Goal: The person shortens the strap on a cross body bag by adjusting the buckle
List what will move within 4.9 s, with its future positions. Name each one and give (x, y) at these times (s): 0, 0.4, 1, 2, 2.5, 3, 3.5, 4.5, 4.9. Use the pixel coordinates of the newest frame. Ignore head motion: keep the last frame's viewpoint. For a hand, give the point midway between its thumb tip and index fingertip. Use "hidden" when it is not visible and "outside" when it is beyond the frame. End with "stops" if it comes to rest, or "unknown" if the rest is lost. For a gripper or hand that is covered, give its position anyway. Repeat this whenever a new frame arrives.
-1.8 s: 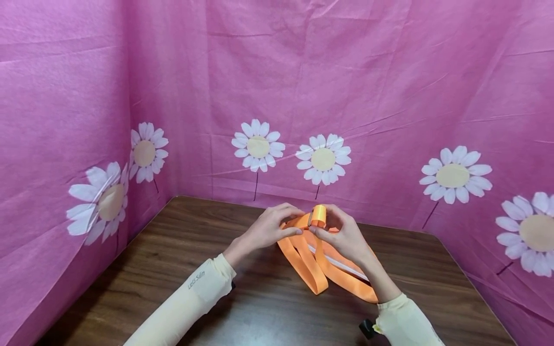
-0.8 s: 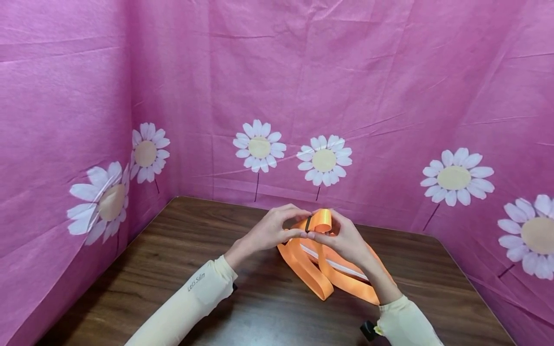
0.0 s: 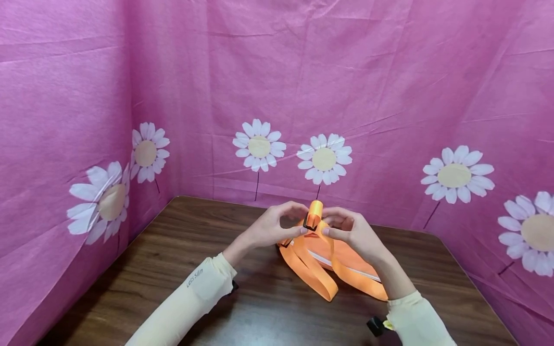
left hand: (314, 223) (303, 210) (303, 211) (314, 225) (314, 225) (315, 225) (319, 223) stops
right hand: (327, 226) (345, 214) (346, 213) (328, 220) (329, 218) (328, 220) (327, 219) (323, 225) (323, 225)

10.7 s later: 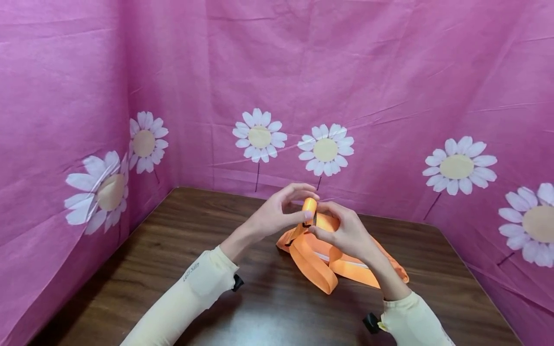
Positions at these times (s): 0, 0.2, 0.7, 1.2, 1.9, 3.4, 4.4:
left hand: (320, 203) (319, 211) (318, 211) (320, 205) (318, 208) (308, 201) (316, 215)
right hand: (317, 222) (319, 219) (317, 223) (323, 216) (336, 205) (340, 211) (331, 209)

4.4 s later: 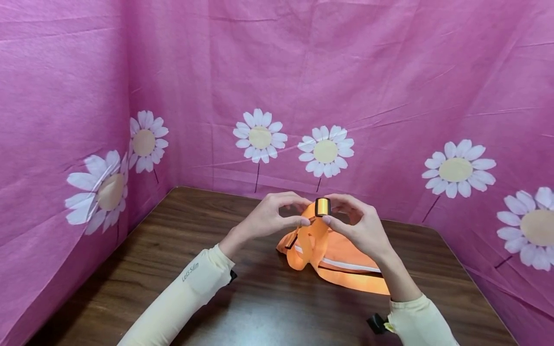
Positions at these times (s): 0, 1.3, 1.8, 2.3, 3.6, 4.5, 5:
left hand: (316, 216) (322, 214) (317, 213) (319, 216) (327, 219) (320, 209) (312, 201)
right hand: (331, 211) (325, 215) (329, 213) (331, 213) (328, 214) (320, 219) (319, 222)

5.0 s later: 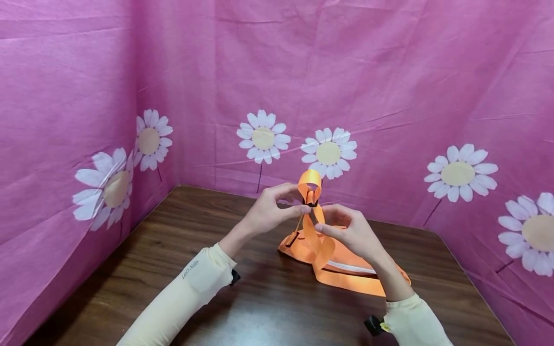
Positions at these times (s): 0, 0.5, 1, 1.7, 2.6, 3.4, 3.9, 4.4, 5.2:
left hand: (316, 202) (292, 177) (284, 171) (300, 188) (323, 217) stops
right hand: (322, 223) (338, 215) (354, 206) (351, 220) (328, 220) (335, 212) (330, 217) (335, 214) (337, 212)

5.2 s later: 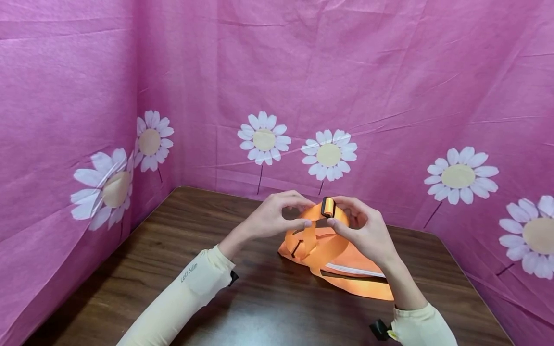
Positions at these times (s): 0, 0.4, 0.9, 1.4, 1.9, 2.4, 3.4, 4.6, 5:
right hand: (337, 213) (341, 212) (336, 215) (340, 214) (335, 220) (330, 225) (333, 218) (329, 218) (327, 218)

